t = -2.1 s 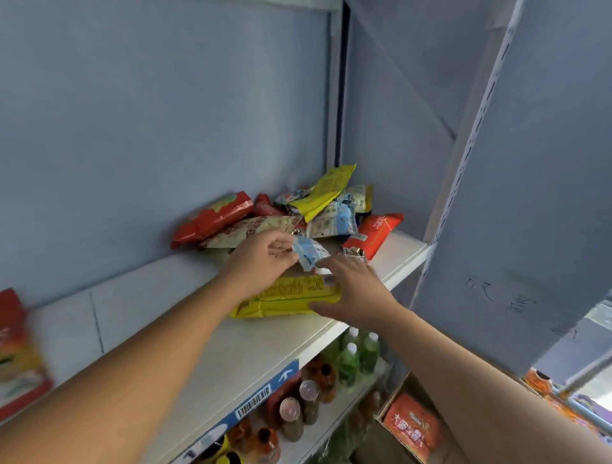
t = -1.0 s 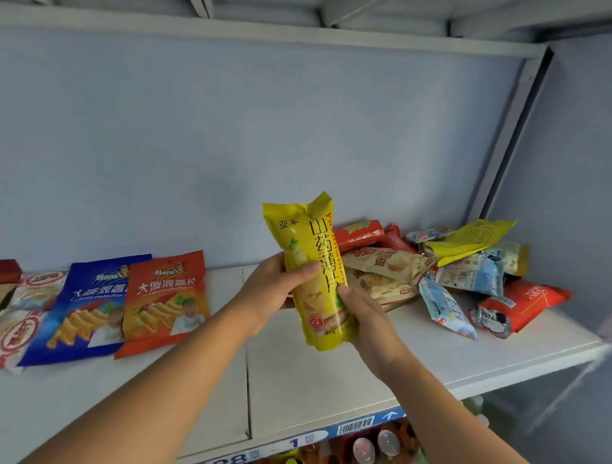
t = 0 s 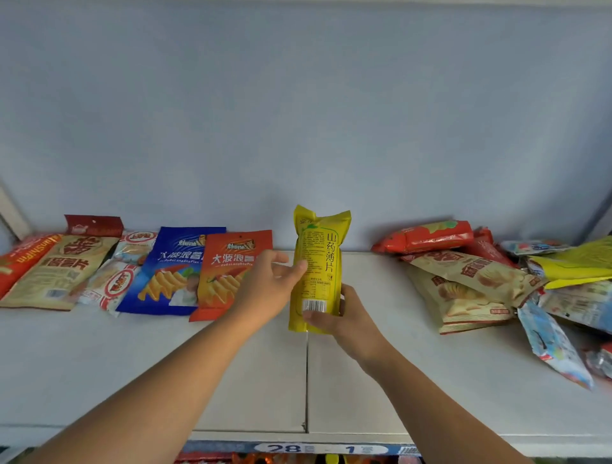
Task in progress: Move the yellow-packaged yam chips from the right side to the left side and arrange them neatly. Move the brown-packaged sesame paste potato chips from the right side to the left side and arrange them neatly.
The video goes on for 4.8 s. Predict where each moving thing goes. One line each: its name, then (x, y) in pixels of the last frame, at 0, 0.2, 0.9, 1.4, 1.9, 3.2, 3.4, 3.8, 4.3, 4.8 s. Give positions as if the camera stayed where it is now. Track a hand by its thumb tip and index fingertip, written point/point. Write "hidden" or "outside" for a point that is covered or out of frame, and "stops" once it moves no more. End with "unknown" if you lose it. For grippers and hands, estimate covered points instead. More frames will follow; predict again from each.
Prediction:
yellow yam chips pack: (318, 271) (310, 267) (288, 271) stops
brown sesame paste potato chips bag: (473, 275) (473, 275) (473, 275) (473, 275) (468, 259) (387, 261) (333, 270) (211, 300) (56, 268) (41, 256)
left hand: (306, 260)/(289, 257) (264, 276)/(249, 265) (263, 272)/(259, 256) (395, 291)/(391, 273) (409, 295)/(405, 285) (388, 258)/(361, 235) (339, 275)/(315, 253) (210, 303)/(184, 293) (24, 277)/(17, 268) outside
right hand: (302, 316)/(322, 288) (294, 301)/(311, 283) (296, 267)/(318, 271) (442, 288)/(449, 270) (510, 267)/(495, 262) (388, 291)/(385, 265) (339, 306)/(330, 290) (225, 341)/(216, 329) (52, 305)/(72, 291) (47, 275)/(62, 272)

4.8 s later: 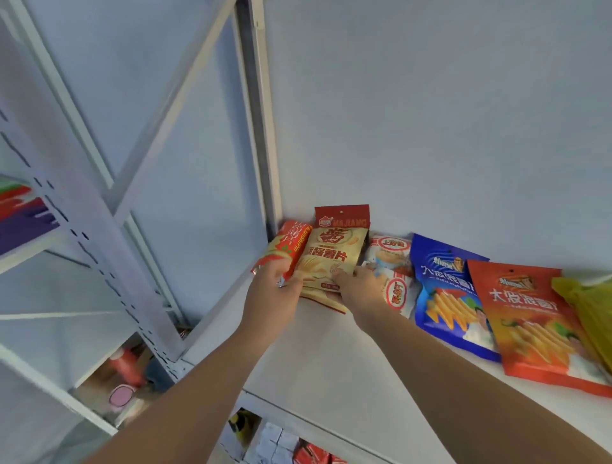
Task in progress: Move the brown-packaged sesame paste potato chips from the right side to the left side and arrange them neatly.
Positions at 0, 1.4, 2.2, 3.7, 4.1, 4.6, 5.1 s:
brown sesame paste potato chips bag: outside outside outside outside outside outside (441, 258)
left hand: (303, 273)/(297, 267) outside outside outside outside outside (391, 276)/(394, 267)
right hand: (332, 273)/(337, 271) outside outside outside outside outside (458, 289)/(460, 281)

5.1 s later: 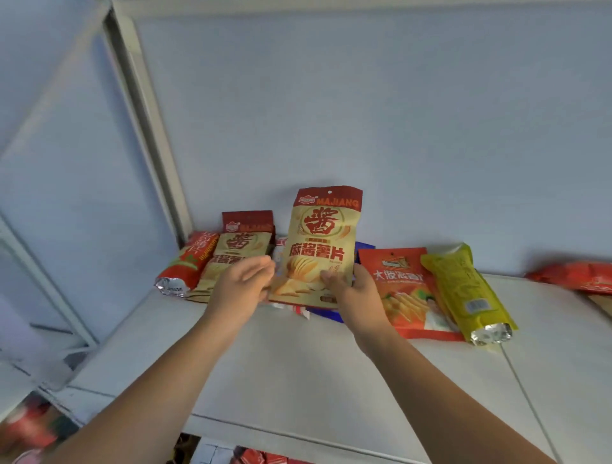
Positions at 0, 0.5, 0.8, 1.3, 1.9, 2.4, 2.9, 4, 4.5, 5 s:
brown sesame paste potato chips bag: (318, 247) (282, 260) (278, 256) stops
brown sesame paste potato chips bag: outside outside outside outside outside outside outside outside outside (432, 302)
left hand: (271, 266)/(274, 259) (245, 277)/(253, 271) (312, 283)/(315, 267) (568, 365)/(565, 340) outside outside outside outside outside (414, 289)/(408, 285)
right hand: (325, 270)/(329, 263) (302, 272)/(306, 264) (344, 282)/(362, 268) (597, 371)/outside outside outside outside outside outside (445, 355)/(444, 335)

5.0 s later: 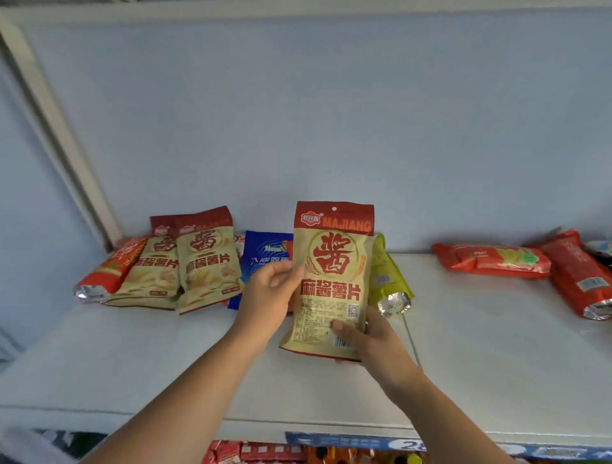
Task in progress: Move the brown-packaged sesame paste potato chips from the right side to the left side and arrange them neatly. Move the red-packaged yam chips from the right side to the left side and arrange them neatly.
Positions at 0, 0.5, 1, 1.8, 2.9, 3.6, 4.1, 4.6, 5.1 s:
brown sesame paste potato chips bag: (330, 279) (259, 248) (261, 262) stops
red yam chips pack: (493, 260) (493, 260) (493, 260) (493, 260) (471, 255) (456, 235) (478, 240) (434, 249) (361, 247)
left hand: (303, 268)/(300, 265) (197, 287)/(200, 284) (238, 283)/(241, 281) (558, 366)/(566, 369) (454, 255)/(455, 252) (492, 233)/(482, 225) (502, 233)/(468, 226) (470, 235)/(454, 234) (357, 237)/(348, 240)
right hand: (335, 323)/(337, 307) (258, 270)/(266, 265) (290, 281)/(307, 268) outside (501, 261)/(496, 238) (491, 252)/(481, 241) (485, 262)/(490, 246) (465, 284)/(448, 267) (374, 282)/(375, 264)

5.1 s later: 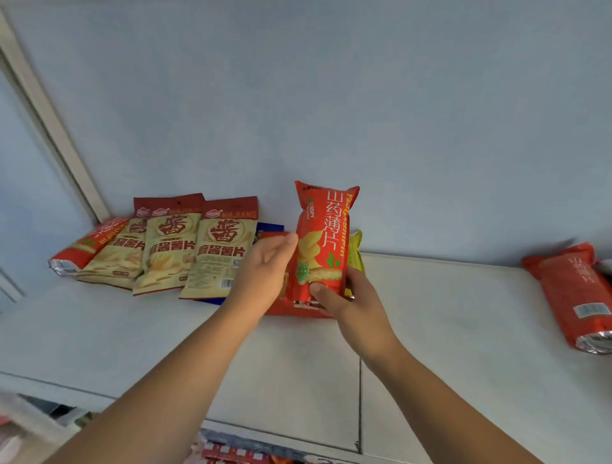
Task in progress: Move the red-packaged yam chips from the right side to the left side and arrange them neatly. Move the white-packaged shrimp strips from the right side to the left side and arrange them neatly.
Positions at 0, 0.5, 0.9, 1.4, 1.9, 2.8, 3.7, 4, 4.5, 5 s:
red yam chips pack: (322, 244) (268, 240) stops
white and blue shrimp strips bag: outside outside outside outside outside (593, 333) (320, 242) (309, 239) (318, 257) (318, 257)
left hand: (297, 234)/(296, 236) (203, 261)/(208, 261) (248, 263)/(253, 261) (508, 325)/(507, 314) outside outside/(596, 309) (249, 263)/(247, 254) (197, 273)/(202, 268) (262, 266)/(268, 255) (451, 302)/(453, 289)
right hand: (311, 285)/(324, 265) (249, 254)/(270, 251) (282, 263)/(300, 256) (557, 352)/(586, 342) outside outside/(601, 326) (321, 245)/(329, 244) (313, 228)/(344, 225) (340, 241)/(366, 229) (524, 310)/(556, 301)

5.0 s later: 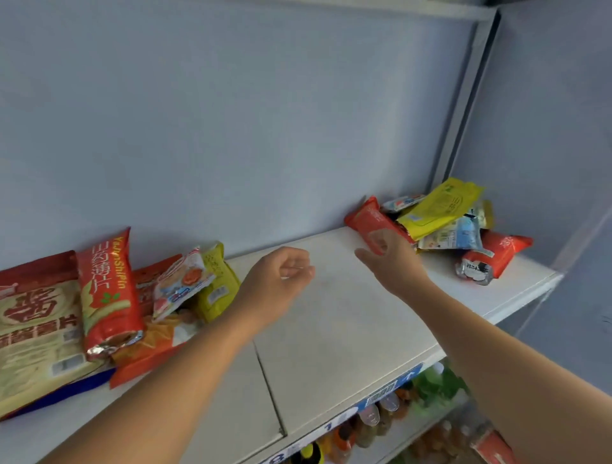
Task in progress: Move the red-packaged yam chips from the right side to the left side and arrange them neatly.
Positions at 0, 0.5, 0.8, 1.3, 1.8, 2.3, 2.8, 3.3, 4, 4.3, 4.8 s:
red yam chips pack: (376, 223) (379, 232) (379, 237) (363, 234) (358, 223) (361, 228) (263, 246) (35, 309) outside outside outside
left hand: (312, 268)/(310, 258) (368, 258)/(367, 250) (359, 245)/(358, 239) (373, 218)/(368, 220) (380, 211)/(360, 207) (370, 216)/(349, 212) (270, 235)/(247, 236) (44, 311)/(30, 303) outside outside outside/(2, 315)
right hand: (356, 253)/(370, 239) (386, 242)/(417, 251) (385, 244)/(399, 250) (384, 267)/(380, 260) (369, 259)/(383, 238) (355, 266)/(350, 247) (271, 296)/(268, 269) (38, 380)/(77, 303) outside outside (20, 336)/(78, 295)

